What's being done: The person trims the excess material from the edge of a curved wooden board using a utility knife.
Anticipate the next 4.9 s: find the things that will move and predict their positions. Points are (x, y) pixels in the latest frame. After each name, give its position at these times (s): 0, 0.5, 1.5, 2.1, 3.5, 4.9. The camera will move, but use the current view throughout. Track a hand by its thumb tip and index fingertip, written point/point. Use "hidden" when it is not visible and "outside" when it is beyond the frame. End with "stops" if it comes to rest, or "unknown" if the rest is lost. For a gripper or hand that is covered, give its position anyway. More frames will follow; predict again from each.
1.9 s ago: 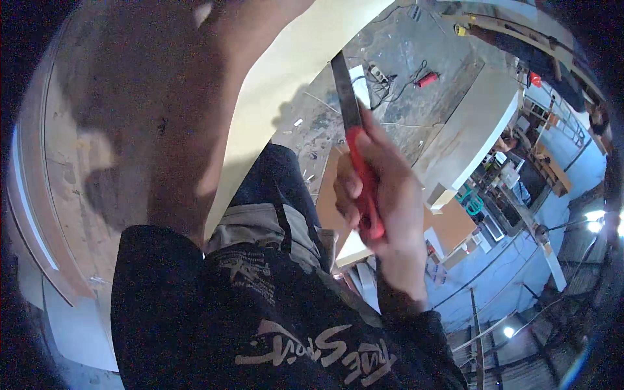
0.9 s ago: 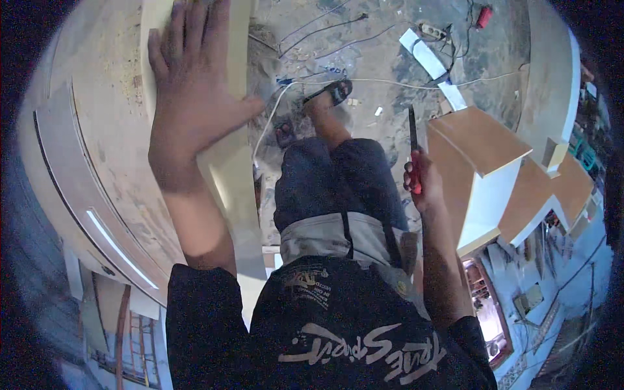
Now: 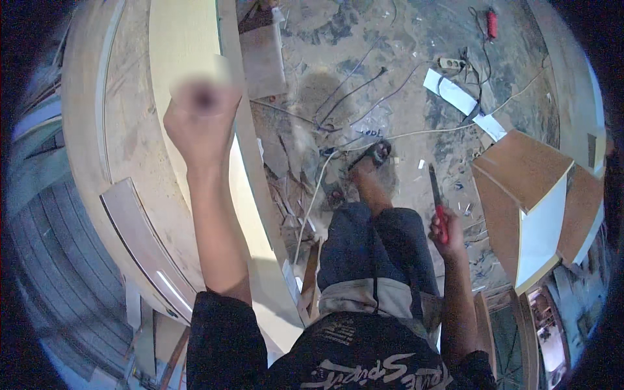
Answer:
red-handled utility knife: (440, 210) (436, 231) (402, 278) (301, 285) (316, 283) (314, 318)
long pale yellow wooden board: (190, 63) (186, 54) (247, 219) (276, 218) (287, 240) (284, 245)
left hand: (226, 87)/(215, 95) (228, 113)/(194, 89) (232, 215)/(211, 188) (233, 183)/(205, 168) (226, 185)/(204, 173) (221, 186)/(201, 175)
right hand: (444, 205)/(440, 209) (438, 220)/(436, 223) (405, 272)/(397, 271) (285, 270)/(286, 269) (298, 271)/(297, 259) (297, 299)/(305, 280)

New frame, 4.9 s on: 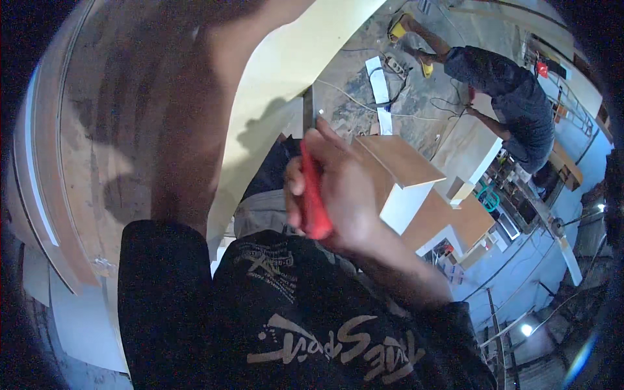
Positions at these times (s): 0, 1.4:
long pale yellow wooden board: (278, 73) (277, 89)
right hand: (320, 130)/(306, 120) (321, 144)/(301, 134)

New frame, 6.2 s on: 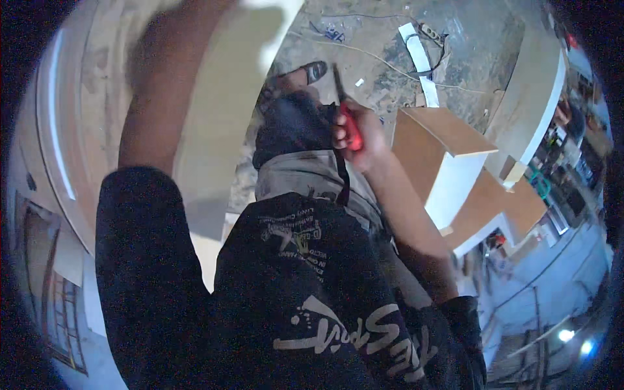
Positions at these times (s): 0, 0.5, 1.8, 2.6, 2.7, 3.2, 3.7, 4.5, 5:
red-handled utility knife: (346, 115) (370, 162) (284, 135) (253, 124) (289, 110) (335, 155) (355, 176) (415, 107) (448, 28)
long pale yellow wooden board: (234, 68) (233, 21) (220, 58) (225, 31) (234, 9) outside outside hidden hidden
left hand: outside (243, 153)/(239, 127) (190, 133)/(161, 116) (239, 139)/(220, 101) (258, 127)/(249, 86) (274, 34)/outside outside unknown
right hand: (348, 102)/(343, 107) (377, 154)/(372, 157) (282, 118)/(276, 129) (255, 103)/(242, 111) (311, 97)/(301, 104) (375, 192)/(373, 192) (365, 163)/(360, 164) (425, 99)/(421, 105) (454, 29)/(449, 29)

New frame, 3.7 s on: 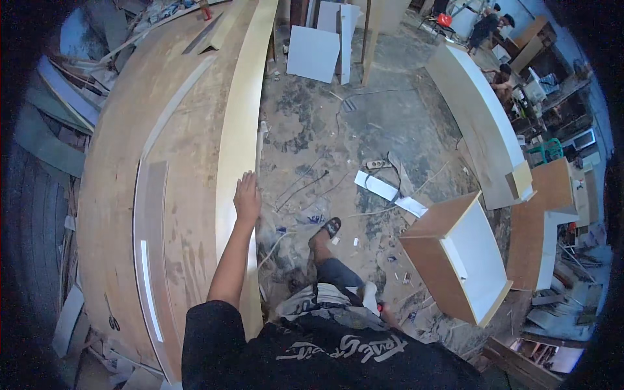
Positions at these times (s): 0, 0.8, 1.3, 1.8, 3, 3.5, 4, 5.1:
red-handled utility knife: (379, 308) (382, 233) (362, 161) (353, 144) hidden hidden hidden hidden
long pale yellow wooden board: (238, 161) (237, 96) (246, 61) (250, 53) (259, 38) (263, 36) (259, 34) (254, 36)
left hand: (253, 190)/(250, 174) (255, 142)/(247, 122) (260, 98)/(253, 79) (262, 76)/(259, 63) (267, 57)/(265, 55) (267, 57)/(266, 54) (261, 55)/(262, 55) (268, 50)/(271, 43)
right hand: (382, 294)/(378, 297) (385, 222)/(386, 228) (366, 157)/(363, 160) (351, 138)/(349, 141) (342, 128)/(345, 133) (337, 125)/(340, 135) (331, 122)/(335, 131) (331, 117)/(336, 124)

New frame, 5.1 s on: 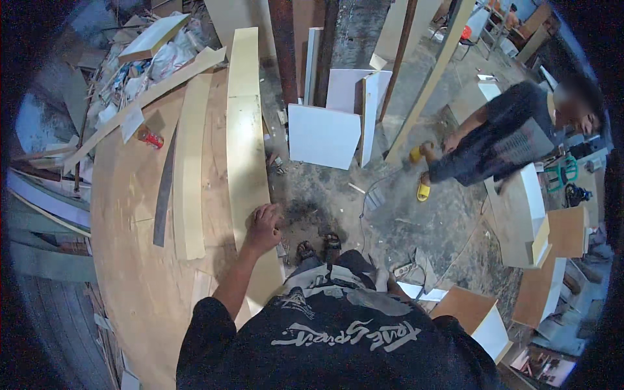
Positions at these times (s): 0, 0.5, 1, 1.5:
long pale yellow wooden board: (250, 200) (250, 194) (251, 203) (244, 225)
left hand: (281, 231)/(281, 214) (282, 220)/(292, 210) (293, 220)/(293, 209) (270, 238)/(265, 232)
right hand: (365, 269)/(369, 270) (365, 266)/(370, 266) (368, 256)/(372, 256) (387, 227)/(387, 227)

